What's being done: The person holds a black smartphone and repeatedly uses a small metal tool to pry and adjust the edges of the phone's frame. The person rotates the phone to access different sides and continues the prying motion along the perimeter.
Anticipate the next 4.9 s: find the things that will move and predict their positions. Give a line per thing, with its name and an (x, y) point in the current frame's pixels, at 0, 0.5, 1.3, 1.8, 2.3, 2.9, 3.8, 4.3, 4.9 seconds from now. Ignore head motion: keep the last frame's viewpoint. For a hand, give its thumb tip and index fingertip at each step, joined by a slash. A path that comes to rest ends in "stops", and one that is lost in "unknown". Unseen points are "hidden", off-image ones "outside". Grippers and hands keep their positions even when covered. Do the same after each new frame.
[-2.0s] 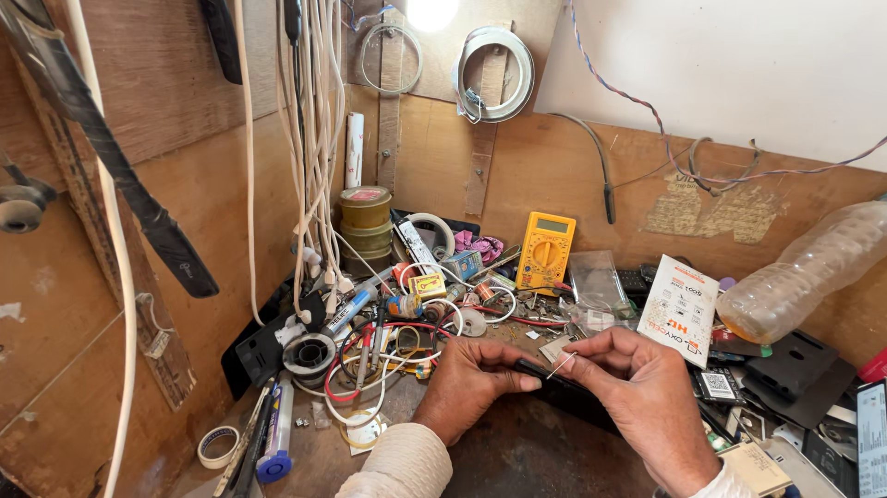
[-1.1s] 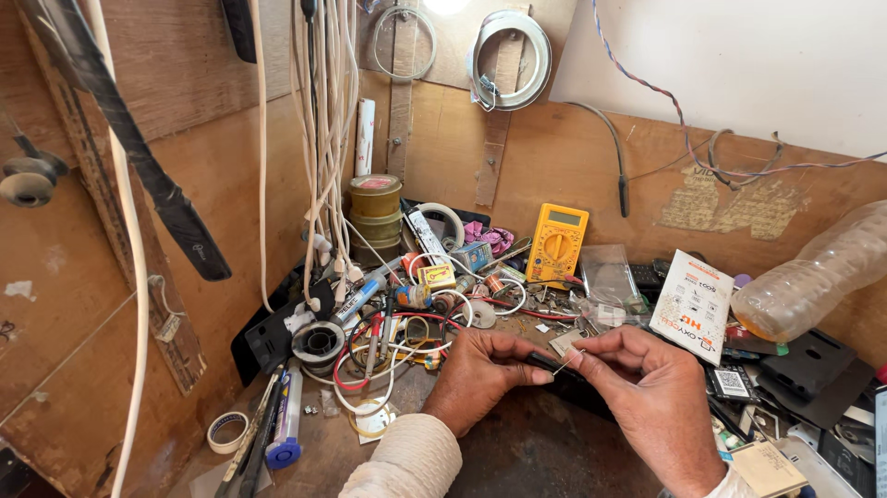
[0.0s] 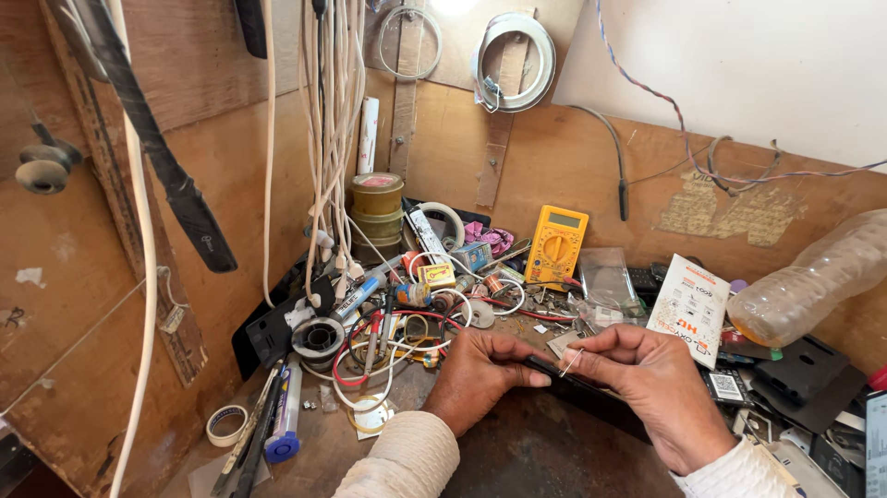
small metal pin tool: (570, 365) (567, 369) (560, 377) (560, 378) (560, 385) (570, 375) (569, 405) (579, 377) (604, 386)
left hand: (542, 383)/(549, 364) (542, 385)/(549, 367) (543, 387)/(550, 368) (544, 387)/(551, 366) (546, 388)/(554, 368) (549, 393)/(554, 371) stops
right hand: (575, 359)/(573, 353) (574, 364)/(571, 356) (572, 368)/(573, 363) (569, 370)/(571, 362) (576, 379)/(577, 367) (581, 365)/(578, 357) (592, 407)/(591, 396) (600, 384)/(600, 376) (613, 377)/(615, 366)

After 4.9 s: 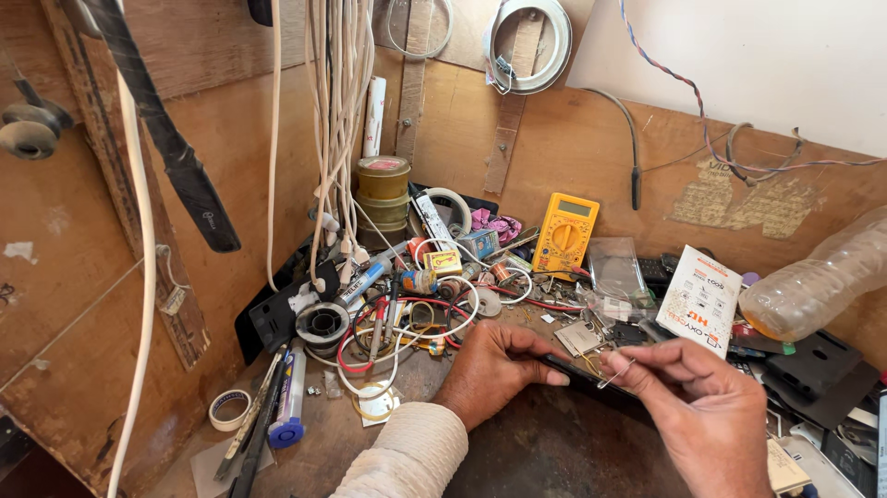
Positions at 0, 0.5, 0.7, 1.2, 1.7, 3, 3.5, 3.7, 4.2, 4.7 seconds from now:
black smartphone: (603, 391) (599, 389) (598, 394) (596, 381) (567, 389) (561, 375) (603, 363) (617, 354) (600, 361) (562, 353)
small metal pin tool: (611, 378) (599, 399) (621, 393) (729, 397) (649, 415) hidden hidden hidden hidden hidden
left hand: (562, 383)/(568, 364) (559, 387)/(564, 364) (558, 388)/(566, 364) (540, 355)/(540, 347) (515, 344)/(513, 340) (521, 314)/(502, 317) (563, 369)/(558, 349) (592, 370)/(593, 353) (602, 373)/(608, 337) (536, 328)/(529, 306)
right hand: (621, 369)/(623, 358) (616, 393)/(617, 379) (639, 385)/(642, 371) (740, 381)/(749, 347) (666, 422)/(646, 392) (595, 377)/(601, 362) (711, 359)/(719, 333) (663, 394)/(673, 385) (633, 381)/(648, 367) (607, 388)/(625, 380)

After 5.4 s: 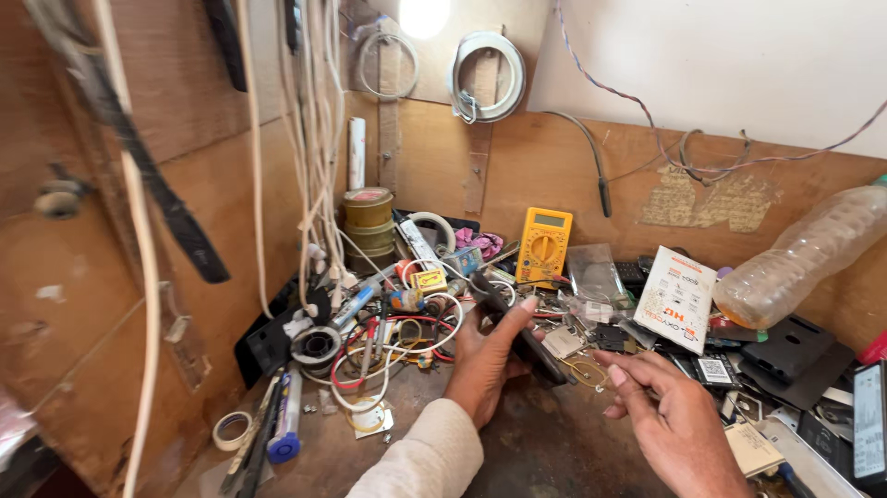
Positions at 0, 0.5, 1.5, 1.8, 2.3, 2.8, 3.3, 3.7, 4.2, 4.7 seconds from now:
small metal pin tool: hidden (571, 362) (566, 364) (569, 358) (559, 360) (565, 358) (565, 381) (590, 377) (598, 385) (597, 387)
left hand: (528, 305)/(512, 298) (525, 309)/(515, 296) (522, 309)/(512, 296) (526, 307)/(511, 301) (528, 307)/(510, 298) (528, 309)/(507, 295) (530, 316)/(514, 299) (525, 318)/(525, 308) (519, 312)/(536, 315) (526, 316)/(532, 314)
right hand: (611, 370)/(598, 356) (597, 357)/(590, 356) (590, 378)/(589, 367) (581, 369)/(583, 358) (579, 371)/(583, 363) (578, 377)/(581, 364) (587, 381)/(593, 368) (613, 374)/(622, 352) (609, 397)/(608, 366) (613, 390)/(613, 372)

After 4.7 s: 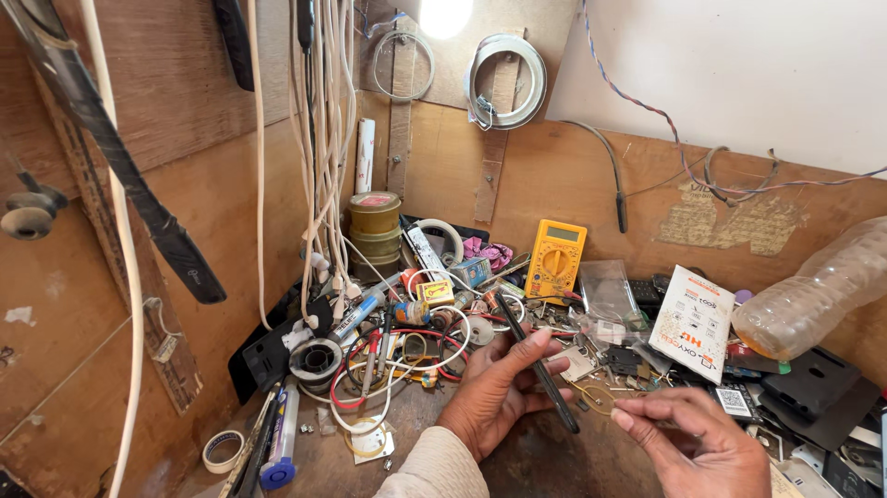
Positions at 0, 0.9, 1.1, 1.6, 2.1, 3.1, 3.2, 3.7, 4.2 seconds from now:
small metal pin tool: (606, 411) (604, 408) (603, 412) (599, 385) (596, 388) (584, 400) (585, 401) hidden hidden
left hand: (536, 335)/(541, 331) (547, 334)/(547, 334) (547, 333)/(547, 332) (549, 334)/(548, 333) (553, 336)/(548, 334) stops
right hand: (623, 415)/(623, 396) (630, 410)/(629, 398) (632, 404)/(627, 398) (610, 394)/(610, 363) (613, 393)/(609, 379) (603, 409)/(603, 399) (603, 410)/(603, 400) (589, 419)/(599, 416) (585, 417)/(597, 416)

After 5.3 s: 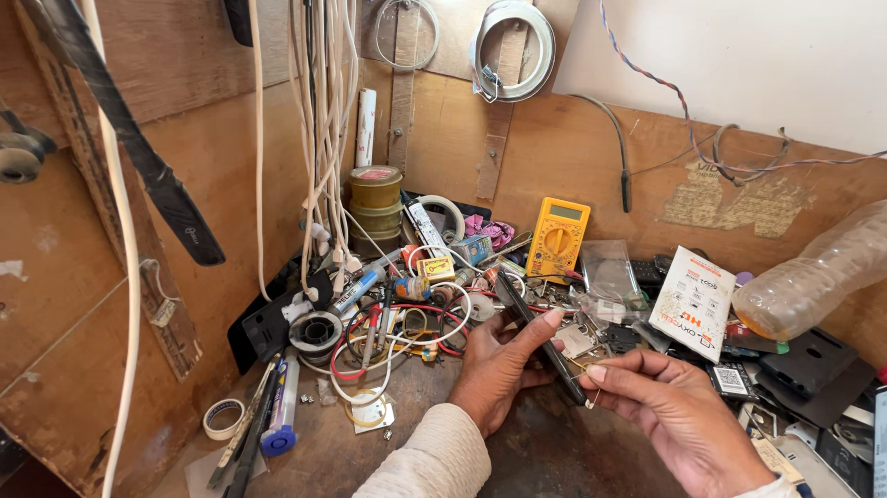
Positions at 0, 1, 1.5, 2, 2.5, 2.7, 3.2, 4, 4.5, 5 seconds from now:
right hand: (607, 373)/(601, 368) (597, 385)/(597, 381) (587, 398)/(597, 392) (599, 379)/(602, 377) (603, 376)/(598, 372) (609, 375)/(604, 371) (596, 383)/(599, 380) (581, 398)/(593, 388) (595, 381)/(597, 376) (610, 375)/(602, 369)

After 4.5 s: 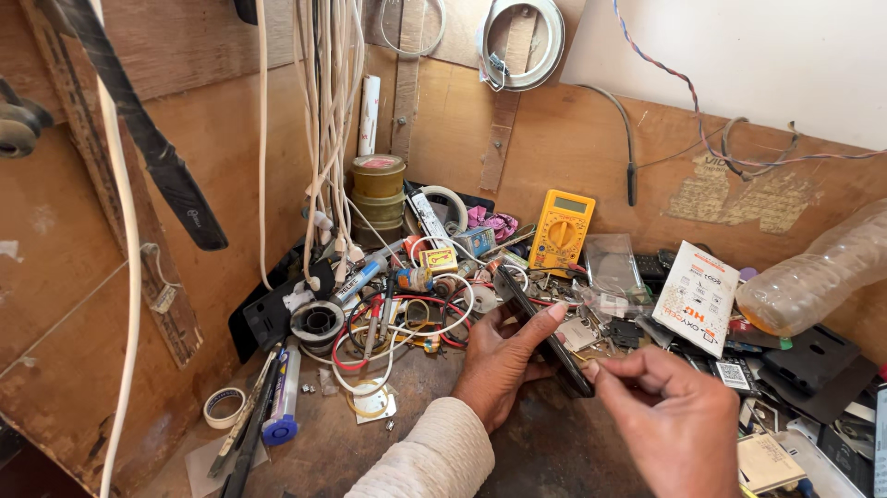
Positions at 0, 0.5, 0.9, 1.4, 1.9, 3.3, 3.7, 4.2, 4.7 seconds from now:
black smartphone: (542, 332) (541, 331) (542, 330) (556, 339) (559, 341) (558, 340) (557, 341) (528, 334) (514, 319)
small metal pin tool: hidden (599, 389) (594, 386) (642, 378) (599, 410) stops
left hand: (558, 311)/(548, 306) (556, 309)/(549, 305) (557, 309)/(551, 304) (583, 303)/(513, 311) (588, 307)/(503, 322) (589, 307)/(503, 317) (587, 307)/(510, 316) (531, 301)/(532, 312) (519, 291)/(517, 299)
right hand: (597, 375)/(600, 370) (613, 369)/(604, 363) (611, 361)/(603, 357) (658, 364)/(651, 362) (609, 388)/(611, 383) (615, 364)/(620, 361) (632, 353)/(640, 352) (589, 415)/(593, 405) (741, 416)/(747, 418)

